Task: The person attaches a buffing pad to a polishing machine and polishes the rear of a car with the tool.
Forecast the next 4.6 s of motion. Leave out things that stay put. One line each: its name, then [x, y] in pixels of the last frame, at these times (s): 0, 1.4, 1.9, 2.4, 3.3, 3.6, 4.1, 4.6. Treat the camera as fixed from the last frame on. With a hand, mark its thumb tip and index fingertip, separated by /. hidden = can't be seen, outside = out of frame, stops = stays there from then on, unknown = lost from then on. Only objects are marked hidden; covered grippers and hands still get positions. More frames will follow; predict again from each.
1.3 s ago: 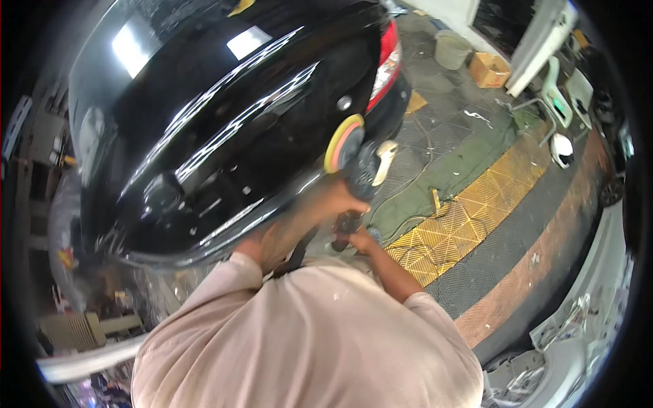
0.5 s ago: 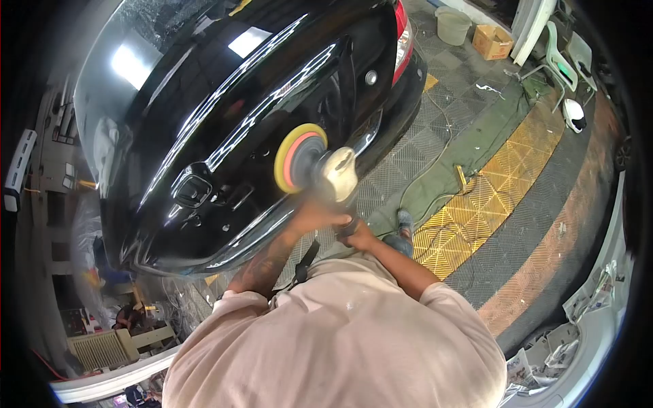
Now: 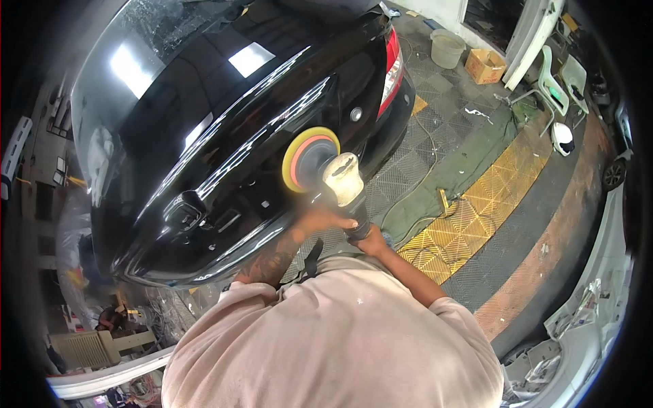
electric polisher with yellow buffing pad: [339, 180] [381, 166] [329, 224] [329, 216] [293, 242] [273, 243] [300, 218] [310, 203]
left hand: [351, 228]/[351, 199] [397, 210]/[394, 189] [356, 252]/[348, 232] [369, 244]/[366, 218] [334, 259]/[329, 230] [313, 270]/[306, 244] [326, 260]/[323, 234] [339, 246]/[334, 217]
right hand: [348, 240]/[350, 230] [389, 229]/[384, 210] [361, 260]/[349, 239] [381, 253]/[372, 228] [354, 263]/[327, 227] [324, 277]/[307, 242] [332, 271]/[325, 246] [343, 257]/[335, 235]

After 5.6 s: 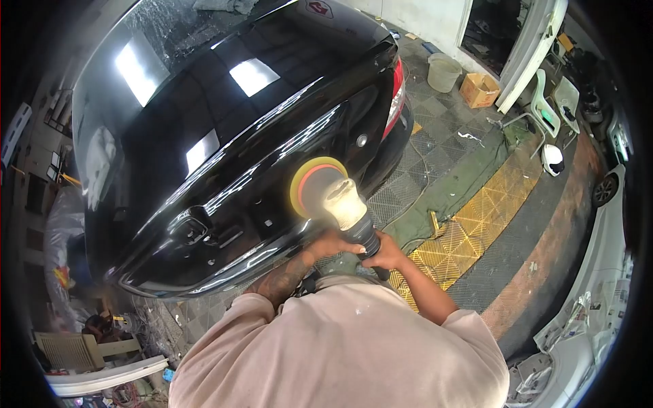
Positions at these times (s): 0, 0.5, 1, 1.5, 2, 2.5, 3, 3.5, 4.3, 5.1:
electric polisher with yellow buffing pad: [342, 205] [341, 201] [325, 219] [325, 237] [280, 266] [220, 292] [190, 297] [210, 290] [208, 295] [249, 289]
left hand: [361, 250]/[365, 224] [353, 247]/[352, 222] [346, 260]/[340, 231] [338, 277]/[337, 253] [294, 302]/[294, 278] [233, 326]/[230, 301] [211, 324]/[206, 299] [227, 320]/[226, 294] [229, 323]/[227, 300] [264, 326]/[269, 302]
right hand: [363, 262]/[364, 234] [357, 258]/[353, 233] [346, 267]/[339, 248] [334, 276]/[327, 264] [296, 305]/[294, 300] [249, 325]/[245, 312] [223, 327]/[215, 297] [235, 324]/[231, 301] [241, 327]/[233, 299] [284, 333]/[281, 305]

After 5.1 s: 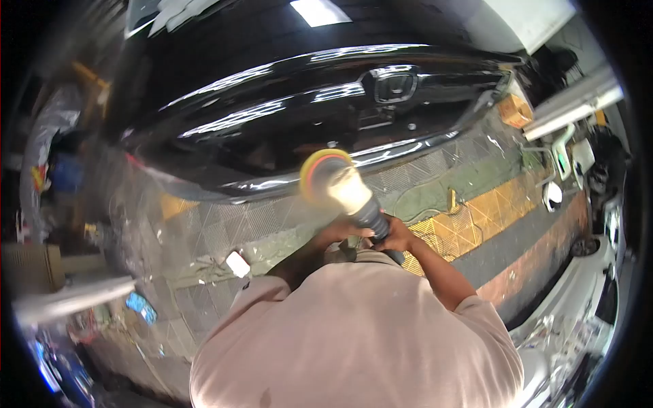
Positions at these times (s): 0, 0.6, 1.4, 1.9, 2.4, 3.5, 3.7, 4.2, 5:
electric polisher with yellow buffing pad: [348, 192] [282, 203] [268, 189] [211, 211] [173, 197] [369, 232] [377, 222] [429, 195] [341, 182]
left hand: [371, 235]/[377, 209] [324, 235]/[321, 209] [299, 230]/[298, 200] [250, 242]/[249, 203] [217, 234]/[216, 186] [408, 266]/[398, 233] [420, 262]/[407, 230] [460, 262]/[453, 214] [371, 241]/[382, 198]
right hand: [374, 251]/[370, 220] [337, 245]/[323, 222] [307, 238]/[301, 202] [276, 240]/[262, 195] [246, 232]/[250, 187] [407, 264]/[396, 241] [417, 263]/[405, 248] [428, 264]/[429, 247] [375, 268]/[385, 249]

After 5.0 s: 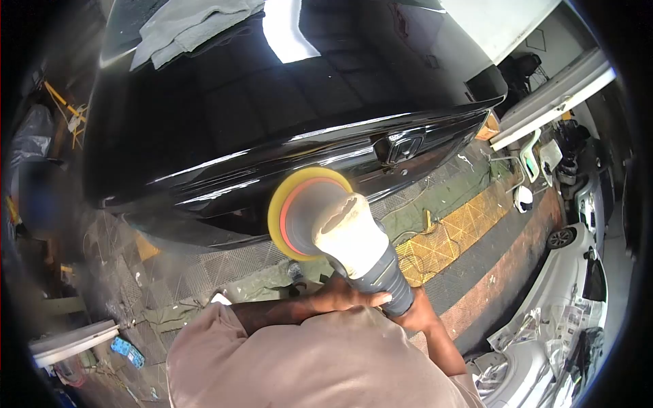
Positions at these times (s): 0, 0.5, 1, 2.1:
electric polisher with yellow buffing pad: [347, 239] [375, 221] [391, 214] [346, 209]
left hand: [388, 296]/[391, 254] [403, 293]/[404, 250] [419, 289]/[420, 248] [345, 285]/[349, 242]
right hand: [385, 312]/[391, 294] [391, 317]/[396, 300] [406, 317]/[412, 299] [332, 278]/[332, 270]

